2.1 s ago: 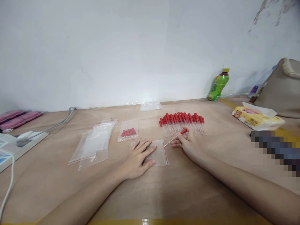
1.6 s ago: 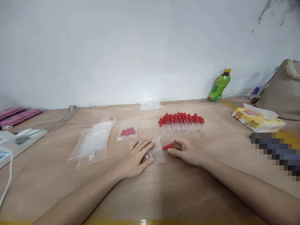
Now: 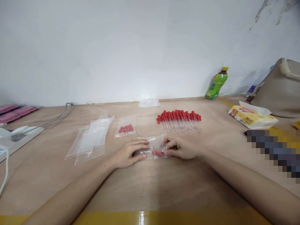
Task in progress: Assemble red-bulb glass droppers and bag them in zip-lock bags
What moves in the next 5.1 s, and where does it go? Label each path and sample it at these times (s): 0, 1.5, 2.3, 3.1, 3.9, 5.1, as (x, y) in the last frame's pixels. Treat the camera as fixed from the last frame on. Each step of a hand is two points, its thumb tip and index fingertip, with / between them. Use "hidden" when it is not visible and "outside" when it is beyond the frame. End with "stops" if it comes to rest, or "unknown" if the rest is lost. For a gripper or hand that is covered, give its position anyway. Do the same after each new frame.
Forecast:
red-bulb glass dropper: hidden (173, 136) (153, 147) stops
red-bulb glass dropper: hidden hidden hidden hidden (175, 132) (152, 147)
right hand: (166, 152)/(166, 156) (174, 132)/(179, 127) (167, 146)/(163, 146) (160, 121)/(159, 121) (179, 129)/(182, 125) (170, 133)/(169, 136)

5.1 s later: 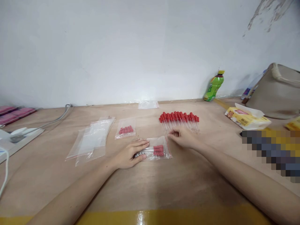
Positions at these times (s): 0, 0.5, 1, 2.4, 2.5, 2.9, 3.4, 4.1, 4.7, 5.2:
red-bulb glass dropper: hidden (167, 120) (174, 133) (152, 145) stops
red-bulb glass dropper: hidden hidden hidden hidden (166, 122) (174, 118) (177, 133) (166, 138) (156, 141) (153, 142)
right hand: (169, 134)/(169, 137) (163, 111)/(165, 112) (180, 123)/(180, 127) (162, 115)/(164, 116) (162, 115)/(163, 116) (176, 108)/(178, 108) (183, 126)/(186, 127) (173, 135)/(176, 135) (162, 138)/(166, 140) (164, 138)/(163, 139)

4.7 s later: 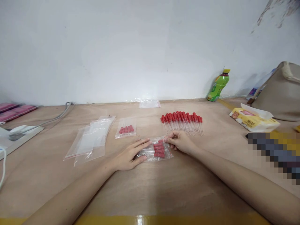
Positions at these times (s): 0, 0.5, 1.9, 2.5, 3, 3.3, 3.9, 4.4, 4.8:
clear zip-lock bag: (154, 149) (155, 149) (149, 138) (130, 126) stops
clear zip-lock bag: hidden hidden hidden hidden (95, 142) (140, 146) (156, 152) stops
left hand: (145, 158)/(152, 142) (145, 157)/(152, 141) (147, 139)/(151, 135) (121, 124)/(112, 117) (106, 131)/(104, 134) (143, 146)/(146, 134) (150, 160)/(158, 149) (147, 158)/(155, 149) (148, 155)/(154, 151)
right hand: (163, 139)/(168, 141) (165, 139)/(164, 139) (161, 146)/(162, 143) (162, 145)/(164, 143) (162, 145)/(163, 143) (164, 141)/(165, 140) (168, 152)/(163, 153) (171, 146)/(167, 143) (170, 113)/(171, 112)

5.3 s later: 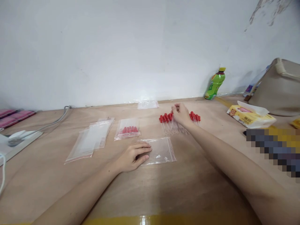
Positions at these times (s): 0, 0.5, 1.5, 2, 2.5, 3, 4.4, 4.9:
red-bulb glass dropper: (173, 117) (177, 136) (158, 152) (158, 155) stops
red-bulb glass dropper: hidden hidden hidden (172, 121) (174, 118) (176, 138) (159, 151) (156, 152)
right hand: (173, 107)/(173, 108) (182, 129)/(185, 131) (171, 151)/(170, 152) (171, 116)/(171, 117) (173, 107)/(174, 107) (183, 129)/(186, 131) (169, 153)/(169, 153) (171, 141)/(172, 142)

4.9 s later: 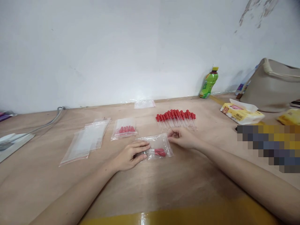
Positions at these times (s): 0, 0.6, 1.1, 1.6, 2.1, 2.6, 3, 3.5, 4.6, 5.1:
red-bulb glass dropper: hidden hidden (175, 119) (168, 138) (156, 146) (154, 147) stops
left hand: (146, 156)/(153, 146) (145, 155)/(151, 146) (146, 157)/(152, 148) (145, 156)/(152, 144) (145, 156)/(152, 144) (146, 156)/(152, 144) (145, 156)/(148, 142) (145, 157)/(151, 146) (145, 156)/(150, 140) (145, 157)/(151, 143)
right hand: (168, 139)/(169, 140) (161, 115)/(162, 117) (177, 109)/(179, 109) (175, 133)/(177, 133) (166, 146)/(164, 146) (165, 144)/(166, 147) (169, 124)/(168, 126) (158, 113)/(160, 115) (168, 142)/(166, 141) (168, 136)/(167, 138)

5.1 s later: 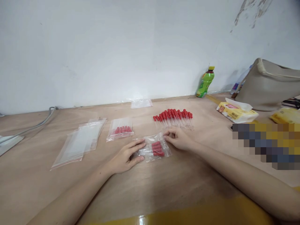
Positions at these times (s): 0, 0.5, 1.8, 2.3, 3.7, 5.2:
clear zip-lock bag: (153, 147) (153, 148) (154, 148) (154, 150) (158, 139) (133, 127)
red-bulb glass dropper: (157, 122) hidden (159, 141) (152, 143) hidden hidden
left hand: (142, 158)/(148, 144) (142, 159)/(147, 144) (143, 159)/(147, 141) (142, 159)/(147, 141) (127, 138)/(127, 129) unknown
right hand: (165, 136)/(164, 138) (154, 121)/(153, 118) (166, 142)/(165, 139) (162, 140)/(163, 142) (165, 157)/(157, 143) (158, 121)/(160, 121)

